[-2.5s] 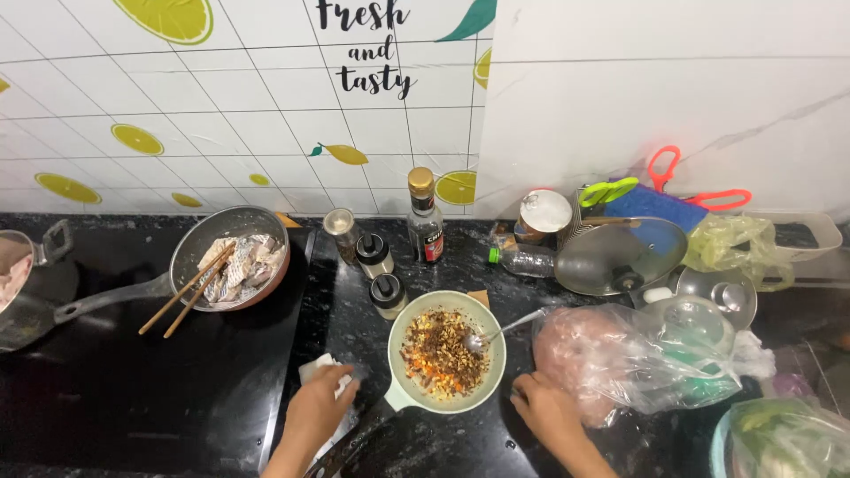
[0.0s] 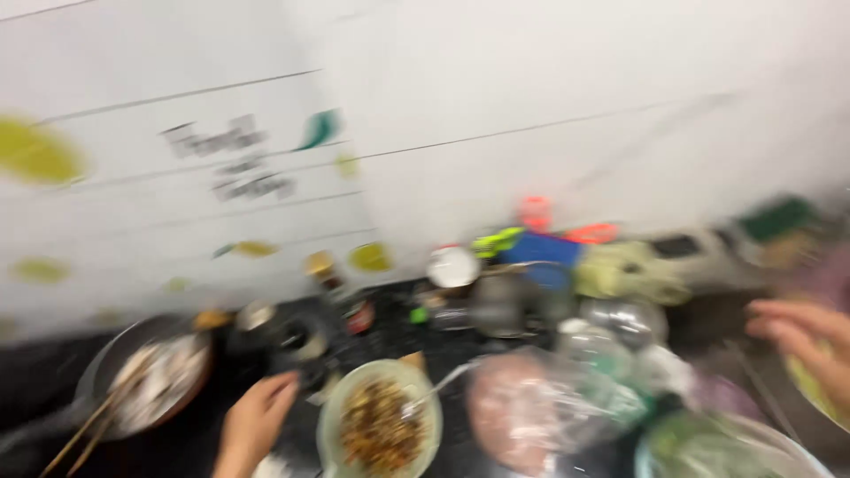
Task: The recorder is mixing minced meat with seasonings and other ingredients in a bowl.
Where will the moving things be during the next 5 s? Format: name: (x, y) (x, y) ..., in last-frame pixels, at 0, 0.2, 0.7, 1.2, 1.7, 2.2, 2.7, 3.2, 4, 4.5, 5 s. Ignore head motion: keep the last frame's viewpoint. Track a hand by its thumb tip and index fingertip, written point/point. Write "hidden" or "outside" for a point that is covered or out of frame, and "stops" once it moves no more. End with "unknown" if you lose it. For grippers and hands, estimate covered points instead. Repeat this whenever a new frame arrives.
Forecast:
glass seasoning jar with black collar: (229, 418) (229, 418) (233, 403) (242, 395) (215, 398) (235, 412) (293, 412) (273, 434) (288, 421) (309, 428) (298, 434)
black jar lid with attached white spoon: (277, 381) (277, 381) (286, 380) (303, 369) (316, 359) (323, 374) (369, 391) (413, 386) (433, 391) (384, 402) (429, 397)
left hand: (289, 389)/(293, 378) (277, 388)/(276, 376) (289, 414)/(259, 377) (306, 415)/(270, 378) (284, 422)/(254, 373) (287, 442)/(279, 386) (294, 454)/(296, 393) (286, 472)/(288, 415) (293, 462)/(292, 403) (308, 469)/(314, 409) (294, 475)/(295, 417)
right hand: (768, 326)/(753, 311) (511, 341)/(502, 322) (290, 396)/(289, 357) (290, 383)/(303, 355) (307, 363)/(305, 348) (323, 371)/(325, 356) (377, 388)/(372, 383) (425, 381)/(418, 377) (450, 397)/(446, 378) (397, 398)/(390, 388) (442, 394)/(437, 382)

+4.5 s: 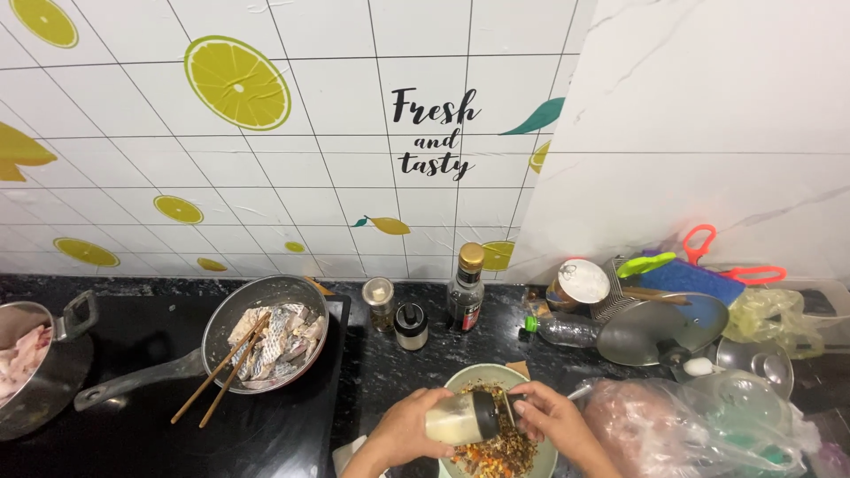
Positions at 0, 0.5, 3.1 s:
glass seasoning jar with black collar: (461, 418) (428, 417) (381, 379)
black jar lid with attached white spoon: (509, 409) (556, 417) (380, 372)
left hand: (449, 456)/(450, 397) (420, 455)/(417, 397) (479, 351)/(477, 326)
right hand: (520, 408)/(511, 396) (566, 417)/(559, 403) unknown

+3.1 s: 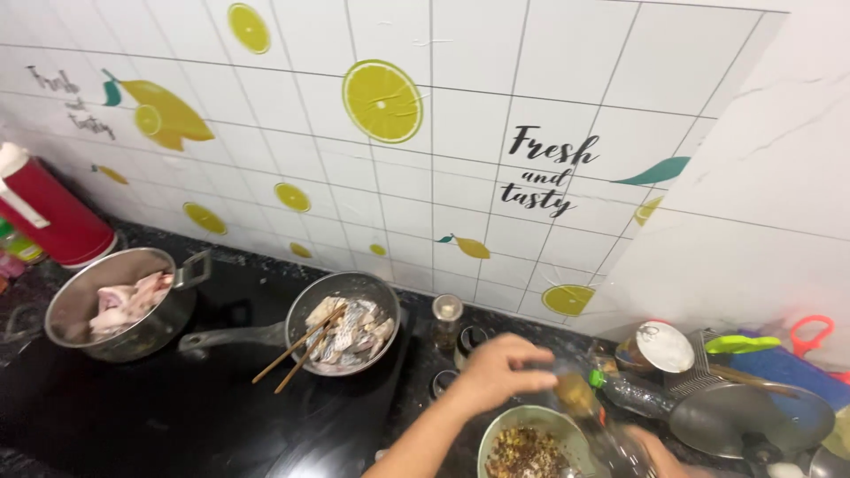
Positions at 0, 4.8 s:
left hand: (548, 385)/(546, 359) (554, 439)/(548, 447)

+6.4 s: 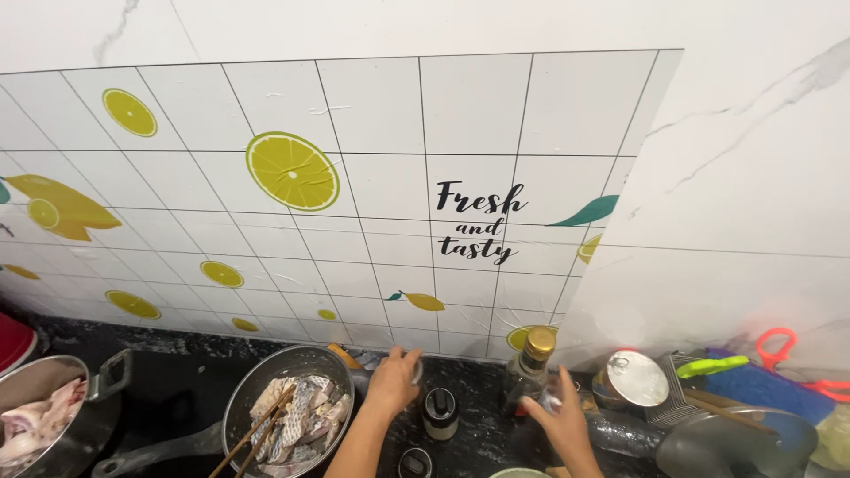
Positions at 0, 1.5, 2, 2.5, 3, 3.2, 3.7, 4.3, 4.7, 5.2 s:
glass and steel pepper grinder: (410, 377) (531, 452) (536, 465) (536, 451) (541, 449) (533, 468) (541, 455) (536, 457) (541, 462) (547, 470)
left hand: (411, 391)/(420, 350) (507, 435)/(529, 443) (522, 425)/(543, 437) (513, 420)/(531, 430) (521, 422)/(539, 432) (515, 421)/(537, 431) (508, 421)/(526, 427) (505, 419)/(522, 428) (521, 424)/(543, 433) (515, 436)/(539, 444)
right hand: (525, 402)/(562, 368) (535, 472)/(543, 415) outside/(537, 423) (556, 466)/(569, 411) (544, 472)/(561, 412) outside/(544, 416) (546, 477)/(563, 420) outside/(562, 419) outside/(550, 413) (546, 474)/(560, 412)

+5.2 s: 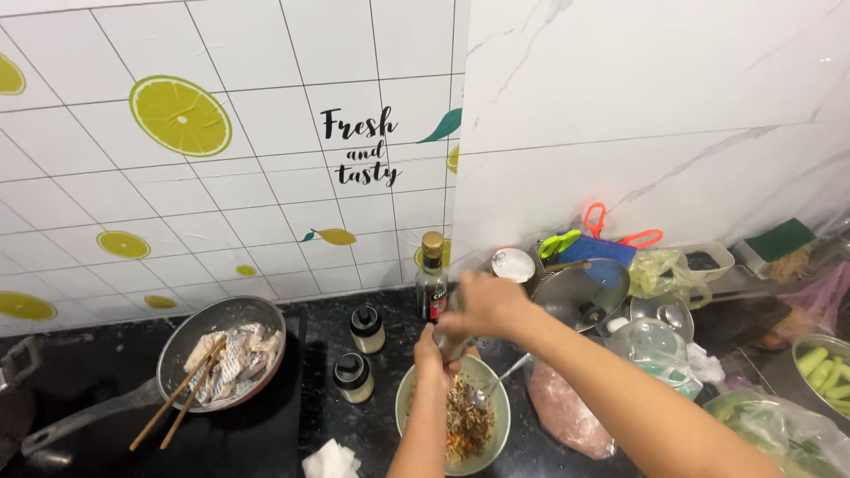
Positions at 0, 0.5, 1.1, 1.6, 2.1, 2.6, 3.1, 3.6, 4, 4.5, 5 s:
glass and steel pepper grinder: (452, 335) (438, 328) (444, 333) (449, 336) (454, 332) (443, 324) (443, 347) (442, 340) (437, 354) (439, 341) (448, 344)
left hand: (428, 321)/(447, 323) (419, 322)/(439, 323) (423, 322)/(443, 322) (427, 320)/(445, 321) (422, 320)/(442, 318) (421, 315)/(438, 314) (429, 323)/(445, 325) (417, 331)/(440, 329) (422, 332)/(441, 335) (414, 335)/(435, 338) (424, 340)/(444, 345)
right hand: (442, 324)/(450, 282) (426, 334)/(440, 298) (430, 334)/(447, 299) (446, 342)/(438, 295) (468, 335)/(438, 310) (434, 327)/(446, 299) (436, 362)/(423, 310) (429, 346)/(449, 298) (435, 362)/(429, 317) (432, 345)/(461, 309) (439, 352)/(446, 307)

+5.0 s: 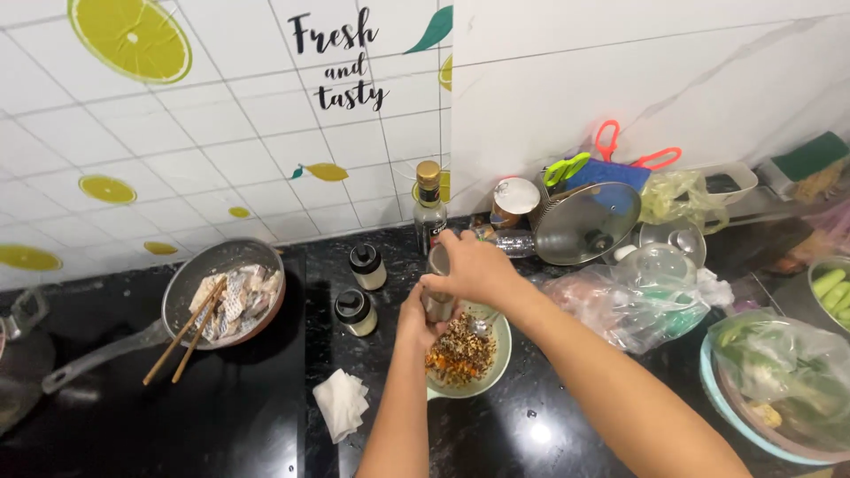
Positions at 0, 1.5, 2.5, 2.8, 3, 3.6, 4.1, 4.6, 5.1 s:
glass and steel pepper grinder: (440, 284) (494, 282) (454, 291) (443, 295) (445, 286) (434, 279) (429, 277) (425, 274) hidden
left hand: (418, 282)/(439, 287) (457, 338)/(443, 321) (417, 290)/(440, 298) (418, 285)/(442, 292) (419, 283)/(441, 293) (415, 268)/(439, 277) (416, 273)/(435, 271) (402, 271)/(419, 267) (412, 271)/(428, 277)
right hand: (427, 290)/(434, 245) (494, 273)/(504, 242) (462, 288)/(475, 255) (455, 310)/(451, 261) (441, 284)/(454, 262) (425, 280)/(423, 243) (431, 278)/(428, 247) (420, 268)/(438, 244) (420, 299)/(400, 264)

